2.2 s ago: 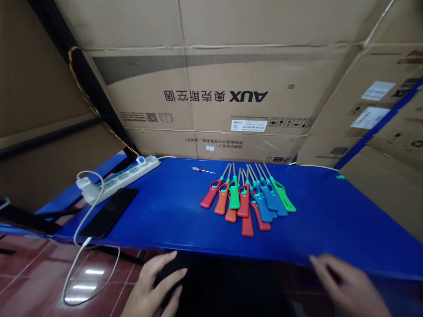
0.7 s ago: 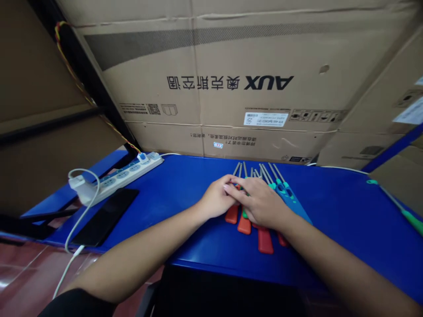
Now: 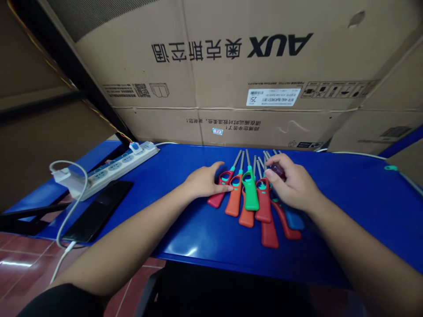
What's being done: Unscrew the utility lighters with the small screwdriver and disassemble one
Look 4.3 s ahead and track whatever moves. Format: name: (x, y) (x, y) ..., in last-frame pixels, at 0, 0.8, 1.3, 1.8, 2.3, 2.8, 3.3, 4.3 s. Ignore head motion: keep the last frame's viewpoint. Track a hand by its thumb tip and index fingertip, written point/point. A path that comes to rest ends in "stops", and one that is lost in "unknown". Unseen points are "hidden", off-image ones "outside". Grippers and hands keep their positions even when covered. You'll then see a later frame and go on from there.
small screwdriver: (276, 170) (280, 175) (309, 162) (329, 152) (314, 161) (297, 163) (267, 183) (259, 185)
red utility lighter: (221, 190) (222, 195) (234, 206) (260, 214) (237, 210) (232, 205) (230, 201) (233, 204)
orange utility lighter: (234, 197) (234, 197) (245, 192) (276, 196) (287, 202) stops
orange utility lighter: (247, 216) (247, 216) (266, 214) (298, 221) (311, 220) stops
green utility lighter: (251, 192) (251, 192) (257, 188) (302, 195) (315, 202) stops
red utility lighter: (264, 203) (264, 203) (283, 206) (324, 215) hidden hidden hidden hidden
red utility lighter: (269, 232) (269, 232) (295, 237) (332, 244) (342, 243) stops
red utility lighter: (290, 229) (290, 229) (309, 227) (350, 232) hidden hidden hidden hidden
blue utility lighter: (293, 217) (293, 217) (320, 211) (347, 205) (344, 204) (341, 203) (337, 201) hidden
blue utility lighter: hidden hidden hidden (340, 183) (335, 182) (330, 181) (325, 179) hidden
left hand: (230, 186)/(223, 163) (224, 190)/(231, 183) (238, 212)/(243, 187) (289, 216)/(297, 185) (257, 202)/(263, 195) (234, 218)/(245, 206) (242, 215)/(243, 198) (242, 216)/(242, 202)
right hand: (265, 173)/(264, 167) (271, 175)/(266, 180) (277, 169)/(277, 172) (331, 143)/(334, 147) (299, 161)/(298, 160) (289, 162)/(291, 165) (266, 178)/(266, 184) (259, 184)/(252, 182)

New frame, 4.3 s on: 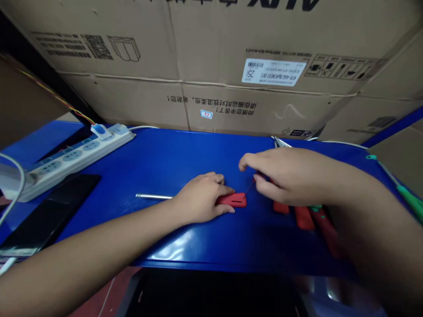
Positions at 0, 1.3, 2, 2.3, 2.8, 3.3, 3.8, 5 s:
left hand: (233, 213)/(233, 196) (230, 206)/(238, 191) (229, 203)/(236, 190) (230, 203)/(237, 187) (229, 202)/(238, 188) stops
right hand: (255, 179)/(246, 177) (249, 180)/(244, 172) (245, 184)/(246, 183) (251, 183)/(240, 176) (248, 178)/(242, 172) (254, 180)/(240, 169) (251, 181)/(249, 175) (252, 184)/(240, 175)

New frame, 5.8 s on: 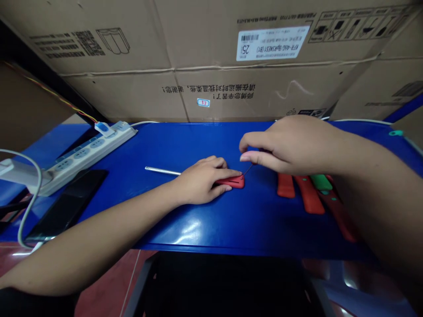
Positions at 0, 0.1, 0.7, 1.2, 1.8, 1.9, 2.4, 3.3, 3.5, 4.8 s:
small screwdriver: (252, 166) (251, 164) (251, 167) (262, 163) (255, 155) (256, 153) (249, 145) hidden hidden (242, 170)
red utility lighter: (223, 180) (223, 181) (224, 181) (224, 181) (225, 162) (225, 159) (219, 152) (192, 141) (194, 143) (181, 123)
left hand: (230, 188)/(241, 175) (229, 188)/(241, 174) (229, 187)/(241, 174) (229, 187)/(241, 174) (225, 169)/(233, 151) (224, 166)/(232, 148) (215, 157)/(222, 141) (219, 160)/(215, 173) (218, 164)/(214, 176) (202, 135)/(208, 144)
right hand: (250, 162)/(242, 154) (252, 165)/(240, 157) (252, 166)/(241, 160) (257, 146)/(246, 139) (242, 163)/(243, 161) (243, 161)/(241, 158) (232, 150)/(231, 150) (219, 162)/(224, 180) (219, 165)/(217, 182) (219, 170)/(214, 166)

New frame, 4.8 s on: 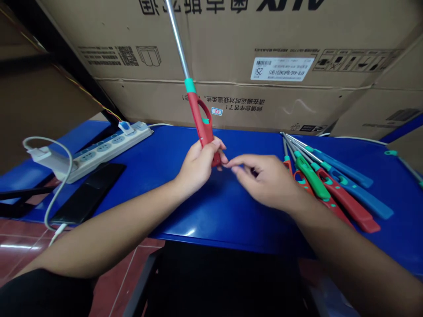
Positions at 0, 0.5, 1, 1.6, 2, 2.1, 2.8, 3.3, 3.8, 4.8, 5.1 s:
small screwdriver: (254, 172) (265, 178) (270, 152) (254, 166) (256, 165) (257, 165) (218, 215) (175, 267) (173, 305) (252, 169) (255, 169)
red utility lighter: (204, 129) (241, 166) (227, 146) (209, 135) (210, 135) (210, 135) (218, 133) (204, 124) (206, 124) (209, 133) (209, 132)
left hand: (221, 140)/(224, 148) (255, 179)/(252, 196) (239, 159)/(245, 174) (220, 141)/(221, 155) (221, 143)/(222, 157) (221, 143)/(222, 157) (223, 139)/(227, 165) (211, 123)/(220, 143) (210, 123)/(223, 146) (210, 128)/(223, 153) (212, 129)/(223, 154)
right hand: (235, 170)/(229, 167) (294, 133)/(296, 130) (265, 146)/(271, 151) (257, 164)/(258, 165) (257, 165)/(259, 166) (259, 163)/(261, 165) (248, 180)/(232, 159) (191, 291)/(181, 276) (194, 306)/(189, 301) (261, 155)/(241, 168) (261, 154)/(243, 170)

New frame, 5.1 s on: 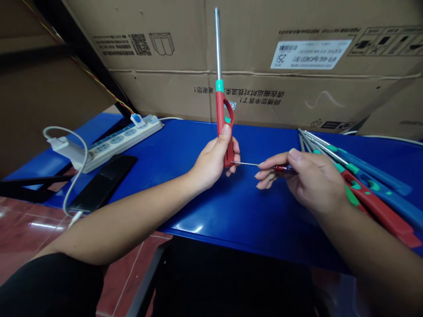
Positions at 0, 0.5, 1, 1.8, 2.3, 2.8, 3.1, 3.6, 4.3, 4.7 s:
small screwdriver: (276, 167) (278, 167) (275, 163) (273, 158) (278, 164) (279, 164) (276, 163) (275, 167) (261, 171) (266, 170)
red utility lighter: (225, 124) (230, 125) (227, 124) (225, 125) (227, 127) (234, 134) (231, 132) (231, 132) (236, 133) (254, 147)
left hand: (228, 121)/(238, 150) (237, 129)/(239, 156) (234, 127)/(236, 154) (234, 125)/(236, 152) (234, 127)/(236, 155) (239, 134)/(239, 159) (238, 131)/(237, 156) (238, 131)/(236, 156) (245, 141)/(244, 163) (260, 159)/(249, 169)
right hand: (286, 150)/(261, 167) (294, 140)/(260, 156) (287, 143)/(266, 153) (279, 161)/(275, 135) (280, 162)/(271, 143) (283, 164)/(275, 145) (280, 171)/(271, 153) (278, 167)/(263, 154) (242, 171)/(245, 183) (241, 177)/(249, 176)

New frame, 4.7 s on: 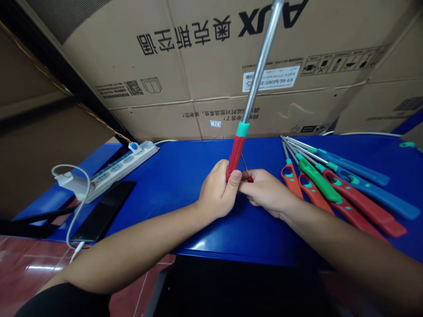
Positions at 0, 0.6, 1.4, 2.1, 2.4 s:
small screwdriver: (250, 179) (245, 177) (246, 206) (264, 176) (261, 179)
red utility lighter: (235, 160) (228, 155) (228, 158) (219, 155) (222, 162)
left hand: (239, 171)/(235, 180) (233, 167)/(236, 176) (226, 155)/(237, 176) (220, 149)/(228, 159) (224, 156)/(229, 158)
right hand: (229, 188)/(237, 186) (231, 187)/(233, 187) (238, 194)/(236, 197) (256, 180)/(259, 176) (263, 182)/(260, 181)

